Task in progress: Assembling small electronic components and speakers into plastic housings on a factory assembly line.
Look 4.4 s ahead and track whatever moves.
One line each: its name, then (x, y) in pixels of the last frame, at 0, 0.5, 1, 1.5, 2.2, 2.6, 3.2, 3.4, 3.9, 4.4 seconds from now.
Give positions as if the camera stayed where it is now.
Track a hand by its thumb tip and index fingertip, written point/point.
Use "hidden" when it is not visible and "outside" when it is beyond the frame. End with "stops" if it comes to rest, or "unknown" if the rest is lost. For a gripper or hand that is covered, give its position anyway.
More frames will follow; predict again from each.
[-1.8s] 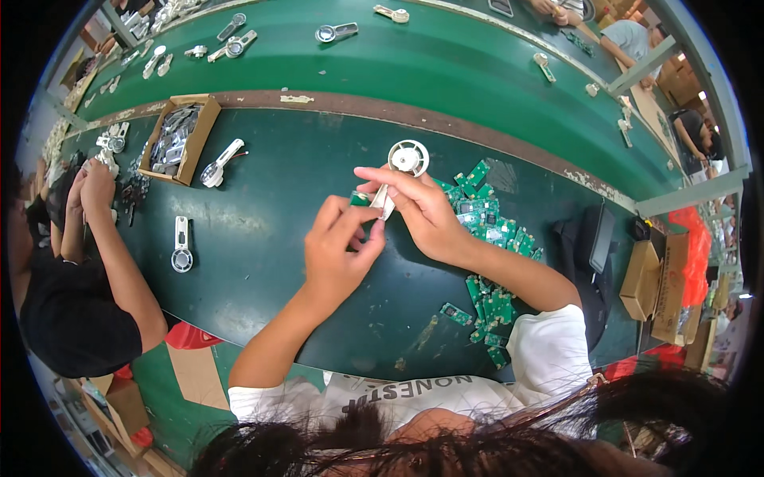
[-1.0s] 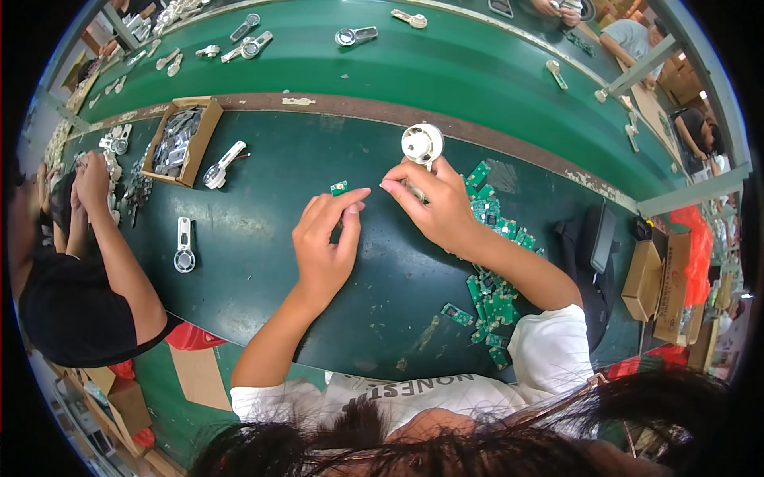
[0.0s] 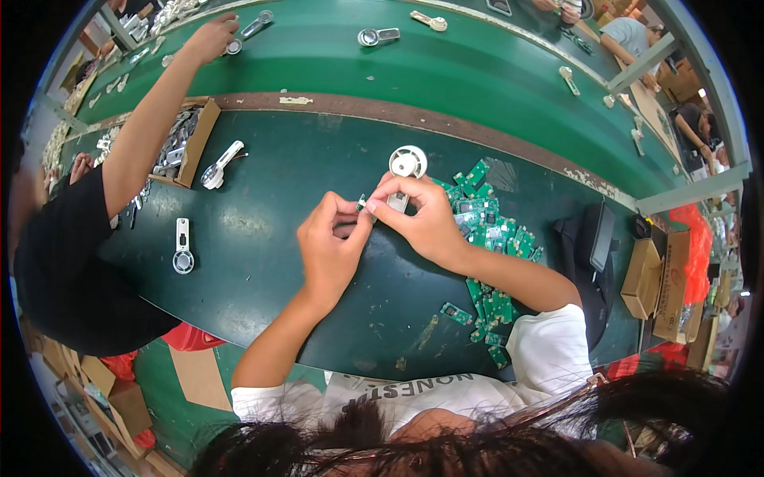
white plastic fan housing: (405, 176) (405, 178) (389, 182) (383, 179) (384, 171) (370, 175) (377, 192) (373, 197) (358, 205) (382, 195)
small green circuit board: (362, 203) (362, 204) (345, 216) (331, 207) (336, 213) (340, 228) (356, 234) (364, 239) (354, 244) (369, 220)
left hand: (368, 209)/(354, 213) (367, 211)/(356, 215) (359, 215)/(351, 214) (338, 218)/(326, 209) (331, 202)/(331, 205) (341, 214)/(345, 194) (352, 222)/(347, 225) (362, 228)/(359, 229) (357, 229)/(356, 235) (365, 212)/(369, 215)
right hand: (374, 208)/(377, 203) (373, 206)/(378, 205) (367, 209)/(370, 211) (350, 208)/(354, 211) (355, 201)/(349, 194) (356, 207)/(342, 191) (379, 222)/(375, 217) (380, 221)/(375, 219) (377, 224)/(371, 217) (385, 207)/(378, 200)

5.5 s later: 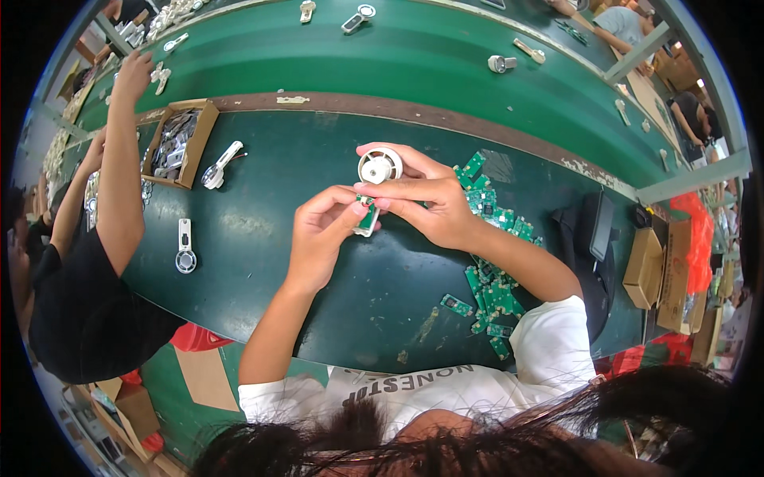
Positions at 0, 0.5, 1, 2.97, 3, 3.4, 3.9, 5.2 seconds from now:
white plastic fan housing: (376, 186) (375, 189) (369, 196) (542, 46) stops
small green circuit board: (368, 215) (369, 216) (375, 222) (545, 53) stops
white plastic fan housing: hidden hidden hidden (430, 81) (430, 83) (392, 167) (391, 170) (420, 171)
small green circuit board: hidden hidden hidden (399, 222) (396, 223) (336, 184) (350, 202) (357, 186)
left hand: (360, 202)/(365, 207) (368, 207)/(356, 178) (376, 214)/(370, 195) (383, 235)/(388, 221) (382, 234)/(389, 218) (345, 202)/(352, 193) (366, 216)/(361, 210) (372, 205)/(372, 199)
right hand: (378, 208)/(360, 192) (385, 202)/(372, 186) (395, 208)/(387, 195) (441, 75)/(439, 56) (433, 83)/(432, 60) (391, 173)/(383, 135) (377, 198)/(357, 176) (395, 196)/(398, 192)

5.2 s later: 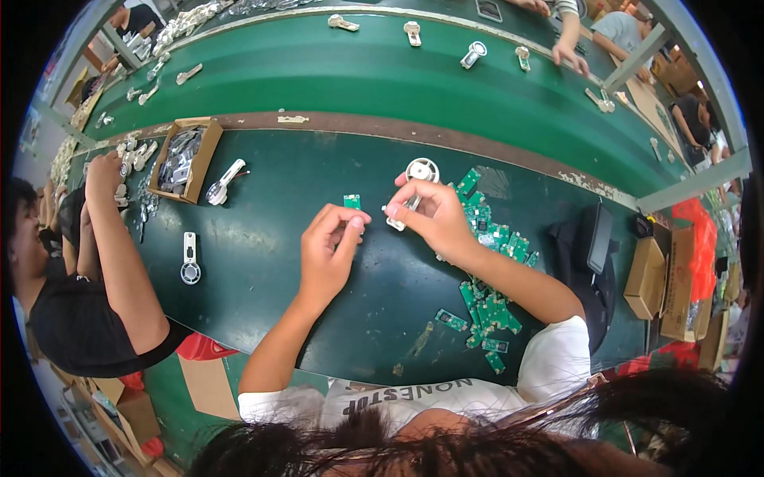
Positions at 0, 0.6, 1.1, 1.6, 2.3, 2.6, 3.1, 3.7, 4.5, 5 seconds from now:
white plastic fan housing: (413, 188) (409, 196) (412, 204) (398, 200) (394, 189) (382, 201) (382, 209) (371, 221) (382, 225) (386, 222)
small green circuit board: (352, 204) (369, 224) (372, 227) (369, 227) (352, 219) (361, 250) (362, 243) (364, 251) (378, 246) (380, 243)
left hand: (367, 223)/(367, 216) (373, 232)/(365, 224) (376, 238)/(369, 228) (372, 239)/(366, 230) (348, 219)/(348, 215) (358, 234)/(366, 229) (361, 234)/(353, 235) (367, 241)/(360, 248) (378, 237)/(378, 241) (380, 236)/(365, 241)
right hand: (389, 213)/(392, 210) (380, 228)/(383, 222) (381, 232)/(386, 229) (378, 228)/(381, 227) (375, 214)/(361, 191) (372, 220)/(349, 204) (383, 233)/(379, 225) (379, 230)/(382, 218) (396, 234)/(399, 225) (399, 232)/(403, 224)

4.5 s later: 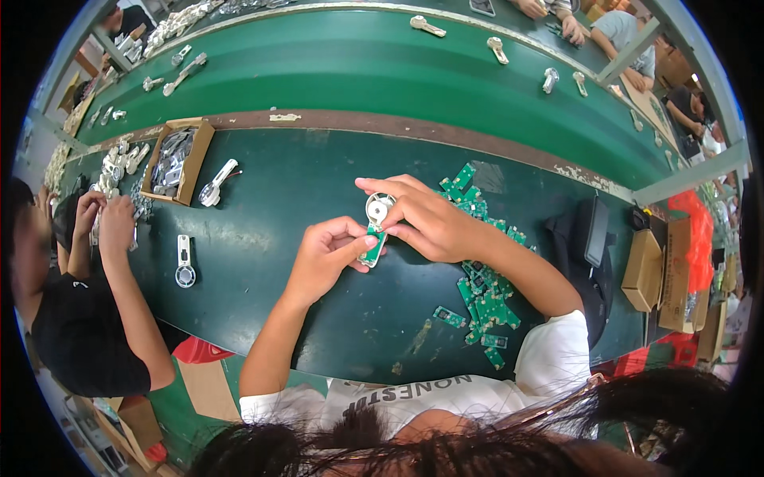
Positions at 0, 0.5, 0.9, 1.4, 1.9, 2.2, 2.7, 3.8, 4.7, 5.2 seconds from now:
white plastic fan housing: (377, 223) (379, 221) (378, 219) (426, 238) (433, 237) (439, 223) (435, 223) (409, 230) (446, 46) (498, 47)
small green circuit board: (374, 244) (377, 242) (377, 240) (343, 251) (338, 247) (327, 236) (334, 236) (357, 257) (454, 103) (487, 54)
left hand: (373, 236)/(373, 240) (375, 235)/(360, 240) (375, 235)/(361, 238) (365, 242)/(364, 219) (363, 240)/(360, 216) (355, 229)/(351, 202) (358, 232)/(348, 226) (371, 241)/(356, 224) (384, 245)/(387, 235) (357, 225)/(354, 204)
right hand: (391, 233)/(394, 224) (394, 230)/(398, 222) (392, 230)/(389, 224) (379, 240)/(375, 223) (383, 240)/(385, 229) (377, 234)/(383, 222) (378, 228)/(381, 215) (369, 256)/(372, 227) (443, 60)/(452, 42) (419, 84)/(435, 64)

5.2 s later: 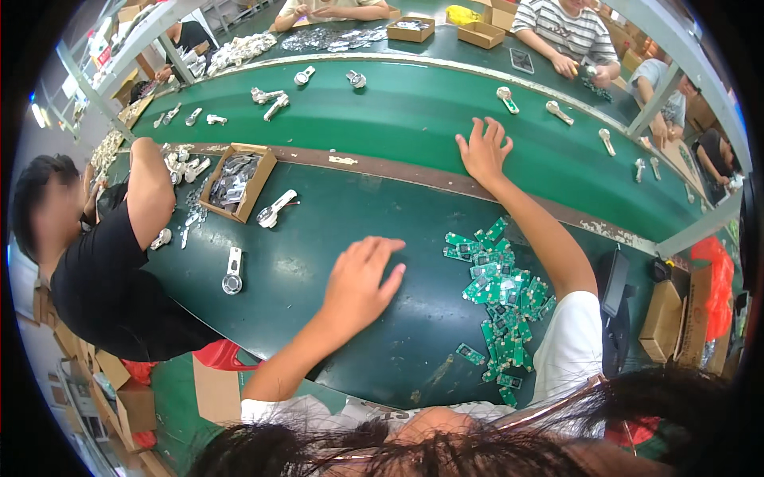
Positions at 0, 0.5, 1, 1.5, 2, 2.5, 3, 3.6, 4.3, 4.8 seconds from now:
white plastic fan housing: (267, 97) (267, 97) (314, 98) (660, 284) (501, 241) (464, 243) (511, 207) (548, 226) (472, 250) (458, 255)
small green circuit board: hidden hidden hidden hidden hidden hidden (460, 253) (444, 261) (417, 269) (417, 269)
left hand: (396, 264)/(396, 244) (286, 119)/(271, 103) (300, 114)/(301, 119) (401, 240)/(401, 232) (417, 259)/(415, 256) (415, 270)/(417, 264) (418, 265)/(419, 253) (426, 265)/(435, 238) (416, 273)/(410, 270) (417, 274)/(406, 278)
right hand: (461, 139)/(476, 121) (457, 137)/(467, 122) (446, 134)/(454, 117) (412, 209)/(415, 178) (437, 248)/(418, 234) (427, 268)/(431, 263) (455, 224)/(460, 227) (454, 216)/(458, 217) (425, 269)/(428, 268) (422, 271)/(422, 271)

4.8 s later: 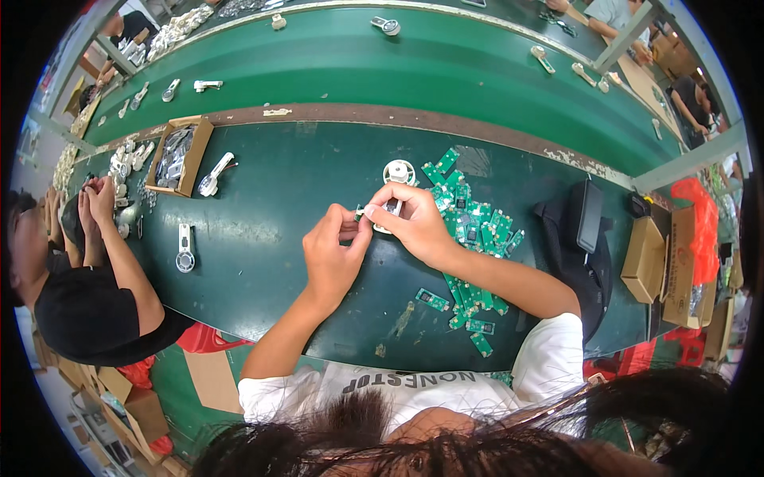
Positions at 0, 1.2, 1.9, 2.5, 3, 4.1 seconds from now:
white plastic fan housing: (394, 190) (404, 184) (386, 187) (382, 178) (366, 197) (355, 209)
small green circuit board: (361, 212) (366, 211) (350, 215) (339, 205) (356, 240) (350, 230)
left hand: (365, 218)/(352, 223) (367, 218)/(359, 222) (352, 219)/(346, 217) (333, 204)/(333, 204) (348, 226)/(354, 217) (329, 219)/(333, 221)
right hand: (369, 214)/(370, 214) (370, 213)/(372, 215) (354, 214)/(359, 214) (356, 207)/(352, 201) (359, 218)/(347, 211) (363, 222)/(356, 212)

